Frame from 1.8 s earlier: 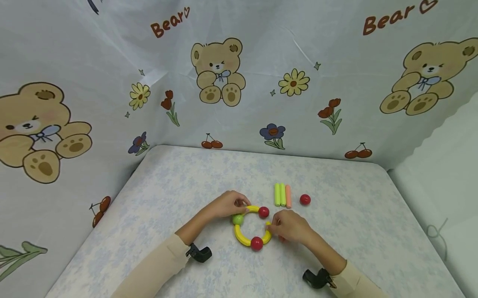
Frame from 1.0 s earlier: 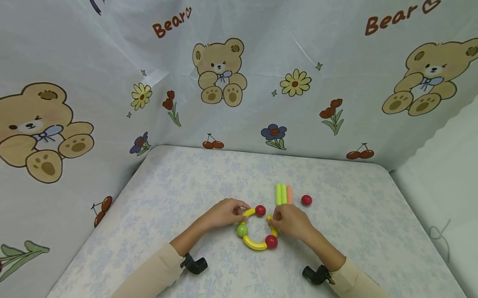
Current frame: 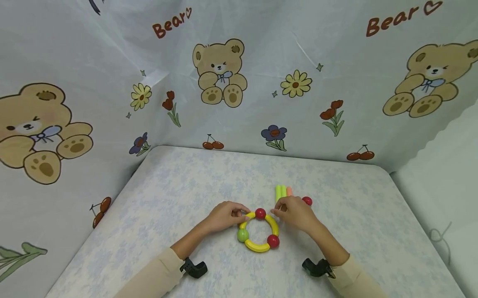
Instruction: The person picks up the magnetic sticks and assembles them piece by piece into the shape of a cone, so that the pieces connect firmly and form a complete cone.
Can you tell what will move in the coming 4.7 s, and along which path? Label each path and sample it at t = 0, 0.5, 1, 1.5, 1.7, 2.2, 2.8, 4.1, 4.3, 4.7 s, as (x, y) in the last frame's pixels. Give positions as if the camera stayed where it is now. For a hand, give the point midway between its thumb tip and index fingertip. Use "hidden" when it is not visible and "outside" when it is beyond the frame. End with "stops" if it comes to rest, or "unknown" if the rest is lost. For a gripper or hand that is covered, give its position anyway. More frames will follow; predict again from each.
pink magnetic stick: (290, 192) (290, 192) (289, 199) (288, 200) (288, 199) (287, 192) (270, 196) (261, 201) stops
right hand: (277, 215) (292, 191) (294, 190) (292, 191) (291, 190) (289, 182) (274, 188) (264, 202) (264, 204) (266, 212)

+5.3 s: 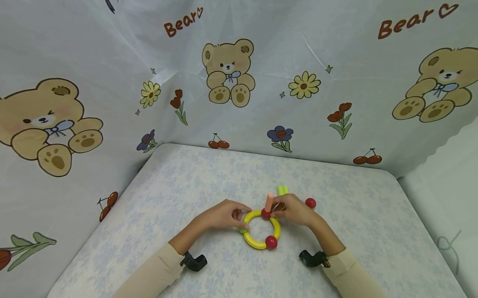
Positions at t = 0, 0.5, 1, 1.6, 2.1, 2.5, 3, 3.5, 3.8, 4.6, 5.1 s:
pink magnetic stick: (269, 203) (272, 204) (273, 208) (275, 214) (277, 222) (277, 226) stops
left hand: (254, 221) (250, 214) (250, 212) (254, 208) (261, 208) (267, 209) (269, 209) (254, 212) stops
right hand: (273, 215) (274, 216) (275, 219) (277, 227) (279, 235) (281, 238) (280, 240) (287, 223) (293, 203) (290, 193) (288, 194)

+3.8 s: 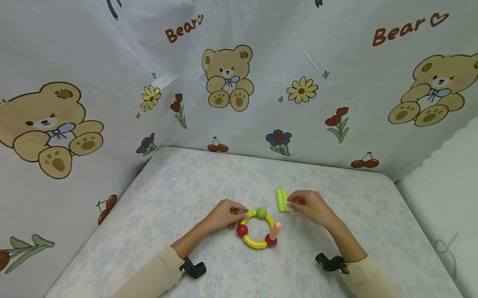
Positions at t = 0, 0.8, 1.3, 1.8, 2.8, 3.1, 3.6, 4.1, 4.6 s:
lime green magnetic stick: (285, 200) (284, 200) (285, 201) (282, 195) (266, 201) stops
right hand: (291, 205) (288, 195) (286, 197) (283, 191) (266, 203) (266, 205) (267, 212) stops

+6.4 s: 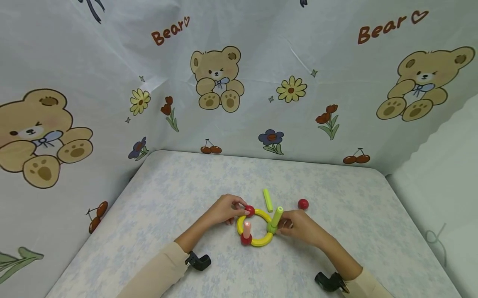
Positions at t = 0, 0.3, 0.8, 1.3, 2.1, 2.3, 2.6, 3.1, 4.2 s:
pink magnetic stick: (246, 229) (243, 225) (241, 221) stops
right hand: (279, 231) (280, 234) (282, 239) (281, 211) (272, 203) (273, 203) (271, 195) (265, 197) (278, 193)

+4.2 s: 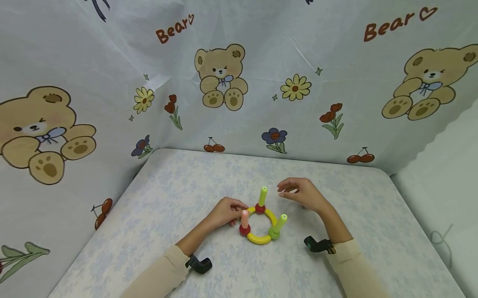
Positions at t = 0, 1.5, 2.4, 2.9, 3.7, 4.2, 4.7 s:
lime green magnetic stick: (262, 197) (262, 197) (262, 197) (262, 198) (262, 199) (261, 202) (260, 206)
red magnetic ball: hidden (290, 186) (270, 182) (267, 184) (265, 185) (264, 192) (259, 199)
right hand: (281, 192) (293, 187) (273, 182) (270, 184) (269, 186) (268, 193) (263, 201)

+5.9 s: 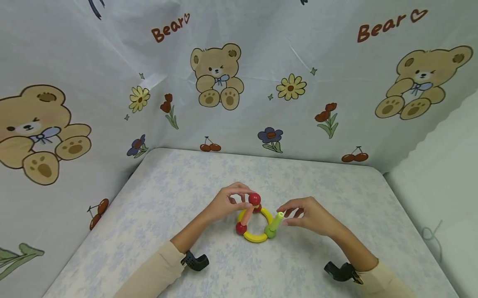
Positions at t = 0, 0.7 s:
lime green magnetic stick: (276, 221) (267, 217)
right hand: (283, 219) (268, 216)

